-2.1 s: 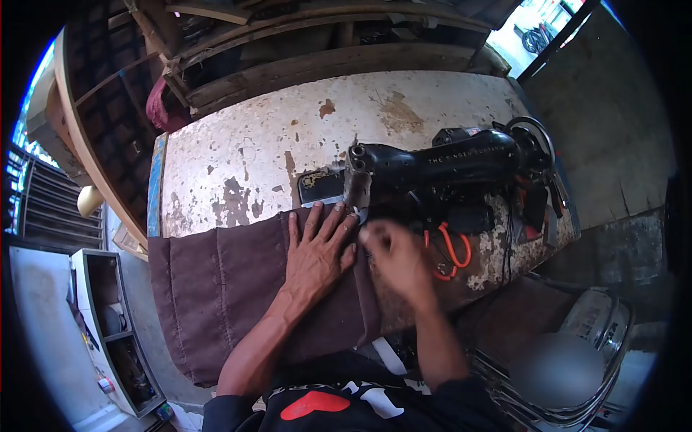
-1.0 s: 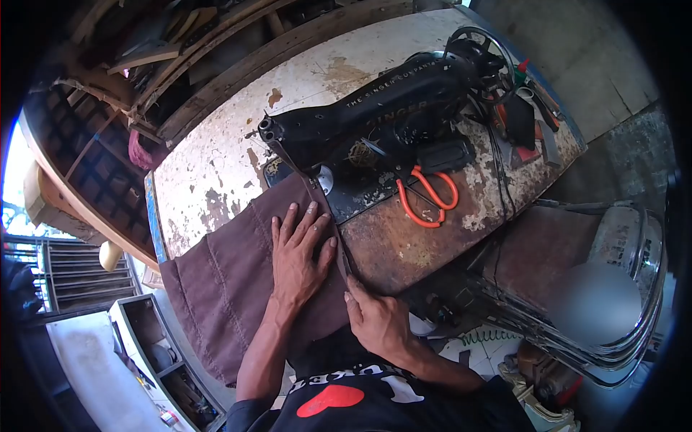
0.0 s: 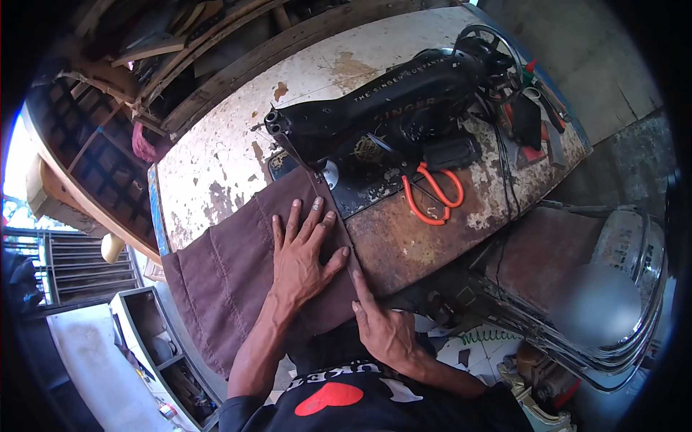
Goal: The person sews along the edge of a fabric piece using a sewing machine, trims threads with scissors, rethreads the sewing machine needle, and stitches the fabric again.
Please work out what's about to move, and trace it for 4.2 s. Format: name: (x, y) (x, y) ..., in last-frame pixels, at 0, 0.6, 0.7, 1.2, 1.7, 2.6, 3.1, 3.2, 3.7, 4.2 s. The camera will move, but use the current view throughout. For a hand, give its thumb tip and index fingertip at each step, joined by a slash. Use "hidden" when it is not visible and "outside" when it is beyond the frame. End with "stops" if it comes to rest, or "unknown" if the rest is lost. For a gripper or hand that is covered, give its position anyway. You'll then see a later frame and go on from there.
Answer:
brown quilted fabric piece with white lining: (249, 270) (246, 269) (245, 267) (244, 255) (254, 256) (252, 253) (245, 241) (243, 237) (241, 230) (258, 244)
left hand: (341, 252)/(328, 216) (342, 239)/(324, 203) (339, 236)/(322, 199) (335, 215)/(309, 179) (337, 240)/(333, 213) (341, 243)/(329, 213) (333, 224)/(319, 191) (330, 220)/(315, 188) (324, 208)/(308, 181) (336, 240)/(332, 208)
right hand: (354, 309)/(357, 274) (350, 295)/(349, 264) (350, 292)/(350, 260) (350, 272)/(348, 240) (363, 290)/(364, 268) (359, 289)/(358, 263) (350, 271)/(349, 245) (349, 269)/(347, 242) (350, 262)/(346, 233) (358, 272)/(354, 245)

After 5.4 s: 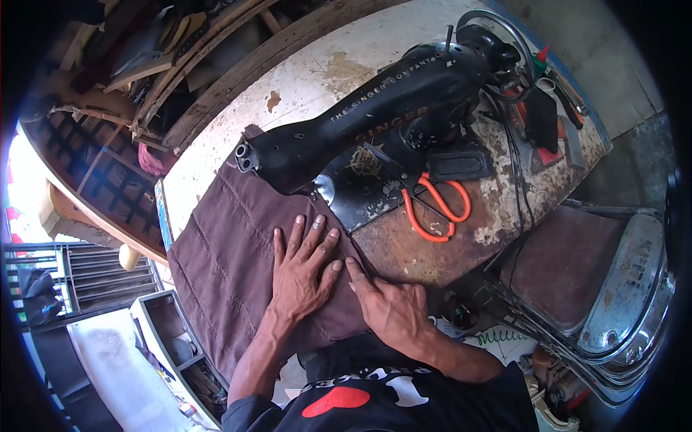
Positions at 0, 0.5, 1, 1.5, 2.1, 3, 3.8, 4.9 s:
brown quilted fabric piece with white lining: (251, 259) (242, 247) (238, 241) (255, 248) (253, 248) (237, 240) (235, 233) (231, 231)
left hand: (337, 262)/(334, 232) (323, 248)/(323, 217) (315, 244)/(318, 214) (334, 266)/(334, 232) (328, 269)/(339, 238) (313, 250)/(328, 220) (331, 265)/(327, 227) (321, 253)/(329, 218)
right hand: (360, 292)/(353, 260) (342, 280)/(337, 250) (357, 275)/(350, 241) (367, 287)/(369, 272) (355, 300)/(364, 274) (345, 290)/(345, 257) (351, 281)/(350, 261) (346, 285)/(344, 254)

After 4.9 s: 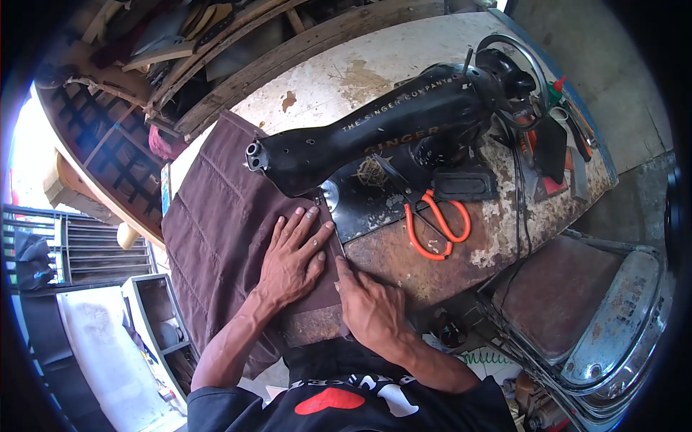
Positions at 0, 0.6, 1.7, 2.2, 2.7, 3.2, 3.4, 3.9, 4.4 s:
brown quilted fabric piece with white lining: (232, 225) (231, 224) (232, 230) (230, 229) (229, 223) (222, 217) (219, 214) (213, 212) (204, 199)
left hand: (318, 257)/(330, 223) (328, 271)/(334, 234) (327, 275)/(335, 247) (326, 275)/(338, 251) (322, 276)/(336, 251) (314, 263)/(331, 235) (312, 255)/(328, 229) (300, 238)/(317, 218) (294, 217)/(310, 196)
right hand: (340, 291)/(341, 260) (339, 296)/(341, 263) (341, 302)/(349, 272) (345, 306)/(353, 266) (343, 310)/(346, 271) (336, 295)/(338, 251) (335, 288)/(335, 243) (327, 271)/(326, 224) (327, 256)/(325, 216)

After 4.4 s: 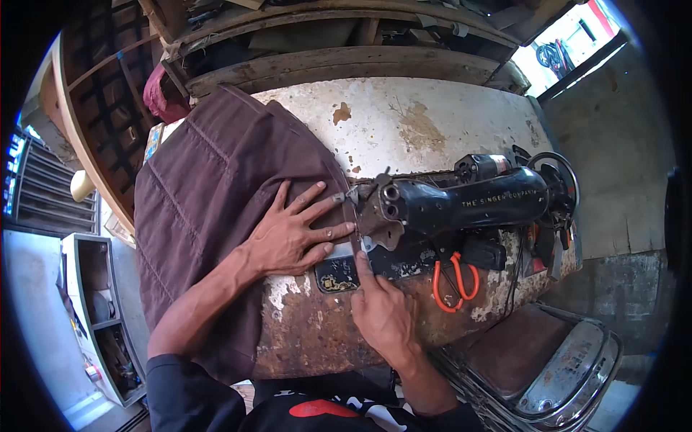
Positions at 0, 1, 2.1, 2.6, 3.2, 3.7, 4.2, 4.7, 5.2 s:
brown quilted fabric piece with white lining: (218, 192) (199, 239) (182, 305) (163, 307) (162, 301) (150, 338) (141, 358) outside (119, 417)
orange-handled scissors: (453, 273) (453, 273) (453, 273) (448, 275) (289, 351) (391, 318) (418, 314) stops
left hand: (328, 247)/(351, 229) (322, 263)/(319, 225) (243, 349)/(231, 326) (248, 307)/(244, 301) (259, 298)/(263, 306) (264, 400)/(262, 388) outside unknown
right hand: (360, 295)/(364, 255) (397, 223)/(402, 216) (480, 262)/(483, 241) (444, 285)/(460, 251) (279, 359)/(272, 336) (387, 348)/(407, 316) (141, 400)/(123, 399) (125, 398)/(118, 400) unknown

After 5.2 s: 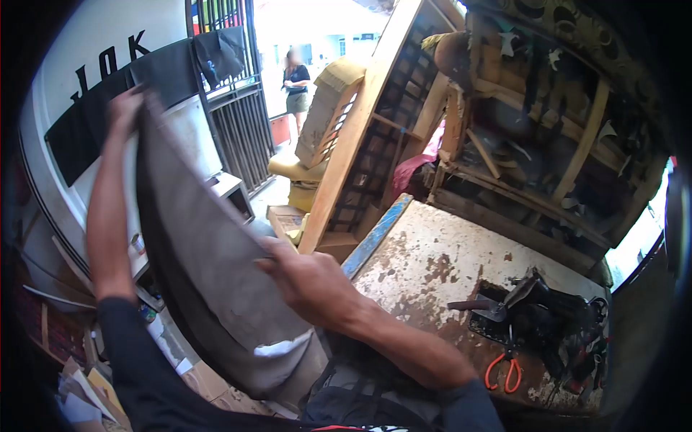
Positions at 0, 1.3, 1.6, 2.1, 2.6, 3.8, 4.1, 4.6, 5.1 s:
brown quilted fabric piece with white lining: (222, 275) (388, 304) (252, 302) (251, 281) (409, 315) (413, 307) (400, 307) stops
short brown fabric strip offcut: (468, 306) (468, 306) (468, 306) (468, 306) (468, 306) (468, 306) (491, 316) (473, 395) hidden
left hand: (141, 94)/(140, 86) (393, 182)/(392, 173) (117, 220)/(119, 218) (226, 88)/(221, 86) (483, 237)/(481, 235) (482, 265)/(486, 257) (482, 266)/(484, 258) (482, 268)/(483, 255) (480, 283)/(483, 269)
right hand: (265, 269)/(266, 253) (451, 367)/(456, 347) (298, 350)/(274, 317) (356, 303)/(352, 253) (463, 388)/(479, 358) (437, 392)/(450, 370) (487, 321)/(492, 308) (474, 408)/(479, 410) (496, 313)/(504, 311)

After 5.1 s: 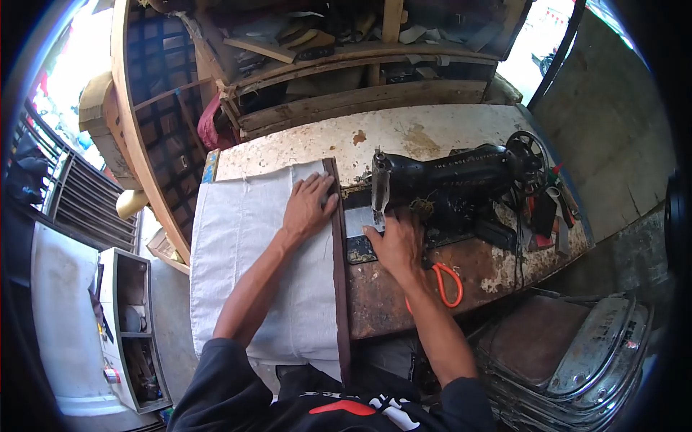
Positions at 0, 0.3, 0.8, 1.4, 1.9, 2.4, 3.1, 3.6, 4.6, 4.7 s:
brown quilted fabric piece with white lining: (276, 270) (269, 258) (265, 255) (270, 259) (273, 266) (291, 308) (291, 308) (289, 304) (289, 298) (289, 298)
left hand: (335, 197)/(330, 176) (353, 226)/(362, 211) (362, 237)/(374, 225) (334, 187)/(333, 172) (342, 199)/(340, 175) (383, 259)/(379, 229) (385, 262)/(382, 230) (386, 256)/(382, 223) unknown
right hand: (374, 225)/(384, 214) (379, 229)/(386, 231) (407, 203)/(413, 206) (331, 296)/(338, 269) (344, 311)/(349, 285) (382, 383)/(380, 357) (400, 251)/(388, 228) (397, 186)/(392, 175) (540, 132)/(534, 147) (541, 132)/(536, 148)

